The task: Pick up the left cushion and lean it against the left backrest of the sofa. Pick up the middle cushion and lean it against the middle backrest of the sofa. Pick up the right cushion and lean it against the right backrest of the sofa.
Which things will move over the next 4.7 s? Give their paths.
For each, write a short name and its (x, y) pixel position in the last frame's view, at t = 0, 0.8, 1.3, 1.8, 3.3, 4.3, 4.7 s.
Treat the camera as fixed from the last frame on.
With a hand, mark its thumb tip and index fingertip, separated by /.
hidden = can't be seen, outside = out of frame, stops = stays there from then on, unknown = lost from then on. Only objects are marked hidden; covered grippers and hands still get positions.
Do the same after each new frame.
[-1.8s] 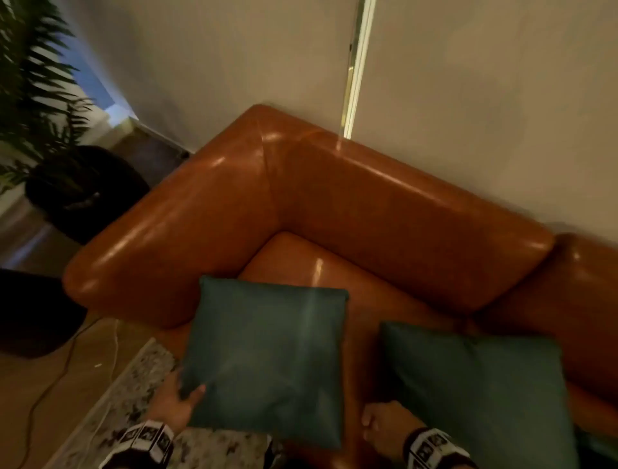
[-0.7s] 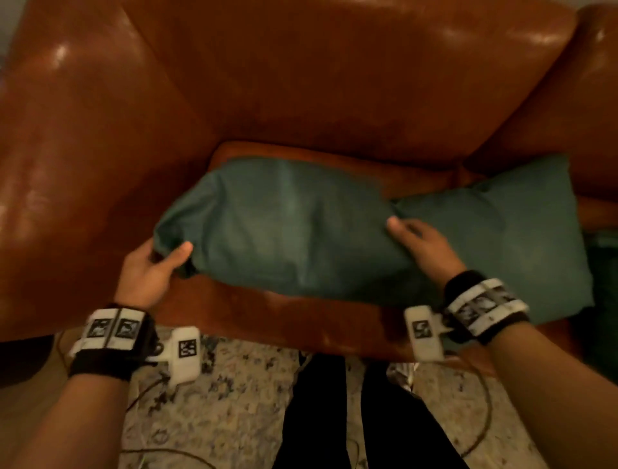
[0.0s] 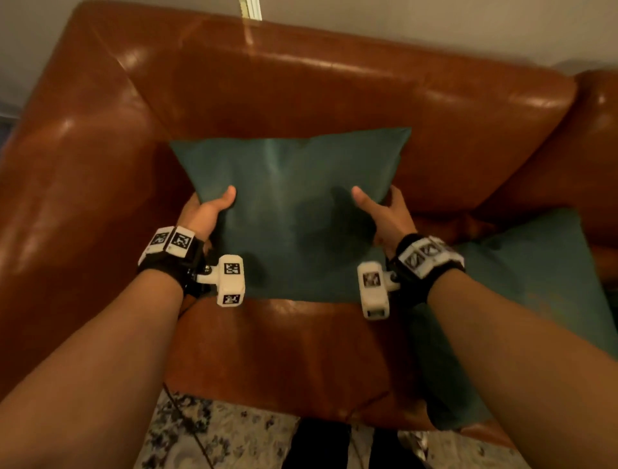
teal square cushion: (292, 213) (274, 183) stops
teal square cushion: (517, 300) (517, 300) (510, 312) (495, 306) (500, 207) stops
left hand: (238, 189)/(229, 185) (261, 253)/(269, 265) (420, 268)/(385, 262) (414, 272)/(379, 251) (594, 319)/(584, 316) outside outside/(614, 289)
right hand: (354, 189)/(383, 182) (425, 251)/(431, 241) (600, 326)/(615, 316) outside/(603, 305) outside outside outside

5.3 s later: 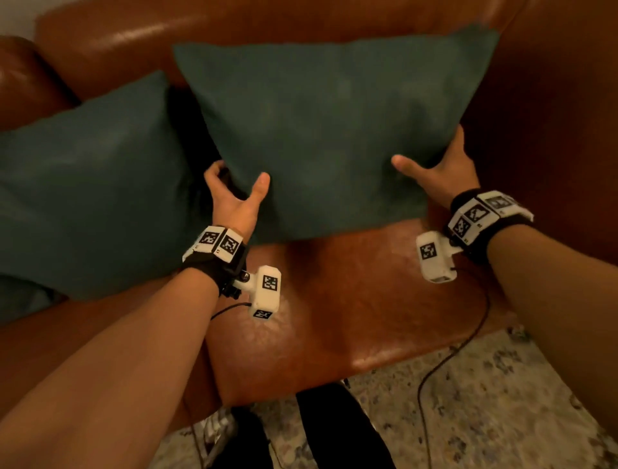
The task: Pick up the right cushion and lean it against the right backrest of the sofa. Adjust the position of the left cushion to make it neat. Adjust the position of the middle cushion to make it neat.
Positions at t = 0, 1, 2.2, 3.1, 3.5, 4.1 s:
teal square cushion: (19, 300) (19, 300) outside outside stops
teal square cushion: (92, 198) (92, 198) (92, 198) (92, 198) (119, 189) (110, 193)
teal square cushion: (336, 133) (320, 138) stops
left hand: (269, 179)/(234, 166) (37, 302)/(31, 304) outside outside outside/(2, 212) outside
right hand: (396, 161)/(444, 126) (132, 265)/(121, 269) outside (91, 225)/(144, 234) (163, 179)/(196, 164) (105, 180)/(187, 159)

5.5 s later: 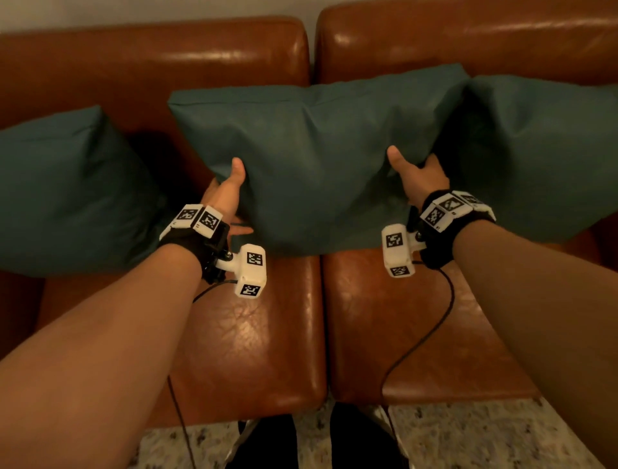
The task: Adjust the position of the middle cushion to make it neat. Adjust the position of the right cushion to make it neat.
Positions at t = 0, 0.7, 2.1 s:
teal square cushion: (541, 155) (541, 155) (557, 153)
left hand: (242, 157)/(236, 174) (357, 232)/(361, 244) (559, 150)/(507, 143)
right hand: (392, 145)/(415, 150) (448, 236)/(446, 243) outside

